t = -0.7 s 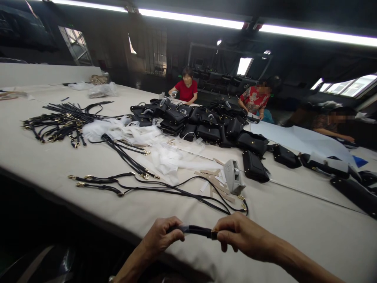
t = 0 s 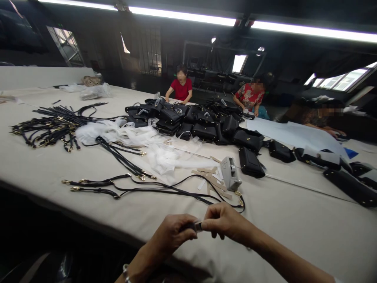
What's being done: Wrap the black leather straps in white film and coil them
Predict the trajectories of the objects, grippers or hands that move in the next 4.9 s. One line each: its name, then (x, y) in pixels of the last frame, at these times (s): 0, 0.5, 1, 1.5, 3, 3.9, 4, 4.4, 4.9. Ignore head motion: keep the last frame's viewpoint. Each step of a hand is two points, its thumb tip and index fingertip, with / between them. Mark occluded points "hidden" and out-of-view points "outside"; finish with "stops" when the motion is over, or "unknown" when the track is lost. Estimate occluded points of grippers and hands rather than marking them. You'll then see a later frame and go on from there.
black leather strap with gold clasps: (199, 226) (201, 225) (219, 218) (245, 214) (229, 226) (234, 206) (231, 212) (245, 190) (230, 222)
white film sleeve: (192, 227) (188, 228) (180, 253) (199, 261) outside (228, 210) (227, 211) (244, 187) (231, 219)
left hand: (195, 236)/(200, 230) (194, 235)/(196, 235) (203, 217)/(203, 233) (213, 216)/(208, 234) (186, 250)/(179, 266) (221, 217)/(220, 220) (213, 213)/(211, 220) (248, 220)/(245, 211) (219, 243)/(221, 237)
right hand: (201, 228)/(206, 232) (208, 224)/(211, 228) (233, 216)/(237, 222) (277, 210)/(281, 217) (270, 206)/(273, 203) (264, 204)/(231, 192) (263, 224)/(248, 228) (264, 191)/(249, 193) (235, 235)/(232, 236)

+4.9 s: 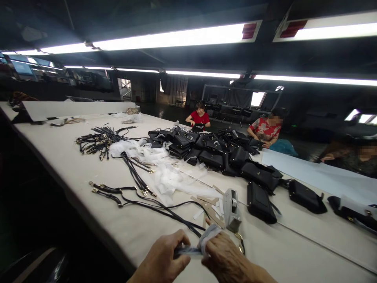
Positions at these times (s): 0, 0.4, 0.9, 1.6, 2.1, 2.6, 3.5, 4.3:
black leather strap with gold clasps: (201, 244) (206, 231) (208, 222) (209, 210) (197, 246) (197, 240) (196, 231) (193, 267)
white film sleeve: (204, 241) (206, 229) (210, 219) (209, 209) (197, 246) (198, 239) (196, 229) (193, 264)
left hand: (185, 259)/(188, 254) (199, 238)/(204, 250) (201, 254)/(202, 261) (197, 241)/(205, 249) (184, 246)/(182, 246) (182, 224)/(190, 240) (176, 253)/(181, 241) (184, 267)/(180, 260)
right hand: (204, 259)/(202, 261) (216, 225)/(204, 234) (205, 237)/(204, 235) (210, 208)/(205, 198) (191, 267)/(198, 268) (209, 209)/(194, 224) (189, 258)/(190, 246) (194, 241)/(189, 279)

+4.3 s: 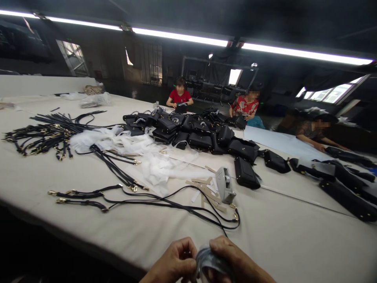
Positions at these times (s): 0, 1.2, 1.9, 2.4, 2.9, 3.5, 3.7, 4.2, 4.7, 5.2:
black leather strap with gold clasps: (212, 265) (186, 233) (183, 233) (186, 228) (186, 229) (186, 223) (186, 217) (193, 219) (194, 220) (200, 227)
white film sleeve: (211, 263) (186, 233) (183, 233) (187, 229) (187, 230) (187, 224) (187, 218) (193, 217) (194, 219) (200, 225)
paper band strip: hidden hidden hidden hidden hidden (203, 208) (206, 217) (201, 226) (201, 224) (195, 223)
left hand: (202, 269)/(194, 260) (185, 240)/(188, 243) (181, 233)/(185, 232) (185, 231)/(183, 238) (177, 236)/(186, 228) (186, 230)/(188, 232) (186, 225)/(188, 227) (188, 220)/(188, 215) (188, 222)/(186, 213) (198, 230)/(197, 231)
right hand: (209, 239)/(210, 280) (193, 243)/(188, 244) (179, 210)/(179, 200) (195, 195)/(198, 197) unknown

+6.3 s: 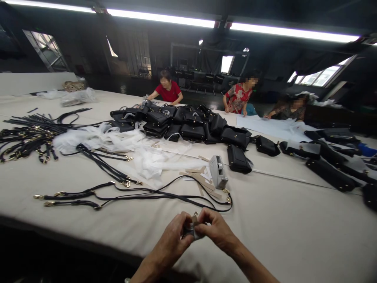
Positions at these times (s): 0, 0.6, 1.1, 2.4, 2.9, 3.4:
black leather strap with gold clasps: (194, 229) (210, 226) (216, 235) (207, 214) (198, 209) (198, 199)
white film sleeve: (194, 230) (210, 226) (217, 237) (208, 214) (199, 208) (199, 199)
paper band strip: (194, 220) (205, 222) (213, 231) (202, 210) (191, 206) (191, 197)
left hand: (190, 236)/(191, 230) (204, 230)/(199, 229) (212, 237)/(211, 233) (205, 209)/(201, 212) (193, 205)/(191, 207) (194, 197)/(192, 200)
right hand: (197, 229)/(201, 227) (204, 222)/(204, 212) (211, 224)/(211, 221) (229, 177)/(228, 179) (225, 177)/(224, 179) unknown

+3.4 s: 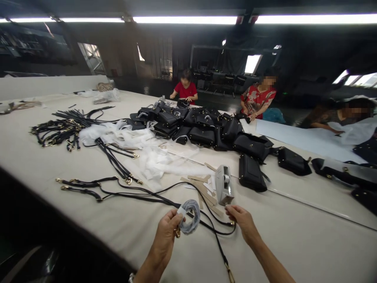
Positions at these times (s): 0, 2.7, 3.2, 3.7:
white film sleeve: hidden (140, 174) (146, 172) (150, 186)

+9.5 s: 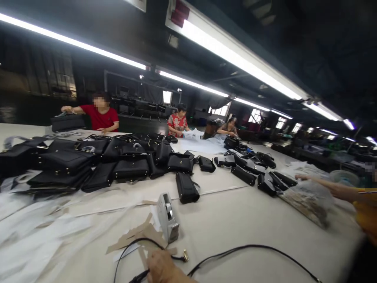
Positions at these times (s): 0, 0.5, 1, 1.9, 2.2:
black leather strap with gold clasps: (197, 266) (226, 282) outside outside outside
right hand: (146, 279)/(144, 268) (167, 275)/(162, 267) outside outside outside

